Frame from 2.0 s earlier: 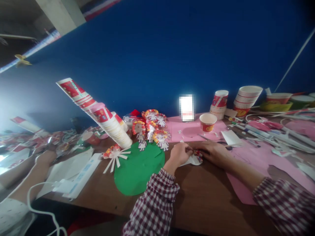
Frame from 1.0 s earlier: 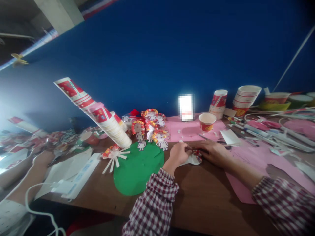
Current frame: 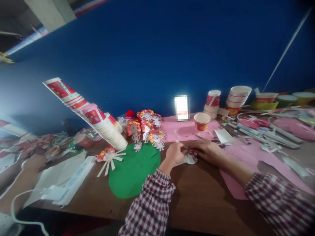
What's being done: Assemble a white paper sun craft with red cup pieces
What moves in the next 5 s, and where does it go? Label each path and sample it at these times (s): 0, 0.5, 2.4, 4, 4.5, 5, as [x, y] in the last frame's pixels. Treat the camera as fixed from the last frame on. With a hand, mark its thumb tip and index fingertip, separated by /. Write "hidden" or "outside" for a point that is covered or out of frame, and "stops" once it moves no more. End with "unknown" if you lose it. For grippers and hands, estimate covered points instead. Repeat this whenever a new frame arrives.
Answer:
left hand: [187, 151]/[187, 150] [187, 151]/[188, 150] [187, 148]/[190, 146] [189, 153]/[189, 151] [186, 142]/[187, 141] [187, 143]/[186, 140]
right hand: [195, 150]/[187, 147] [195, 150]/[188, 148] [198, 146]/[191, 140] unknown

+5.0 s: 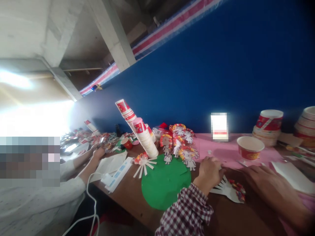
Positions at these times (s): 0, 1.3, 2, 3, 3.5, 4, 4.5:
white paper sun craft with red curls: [230, 190] [229, 191] [233, 197] [233, 205] [234, 206] [235, 207] [232, 203]
left hand: [227, 170]/[225, 166] [228, 170]/[219, 164] [224, 172]/[223, 166] [230, 175]/[230, 172] [229, 174]/[230, 172] [228, 173]/[231, 172] [226, 171]/[228, 170]

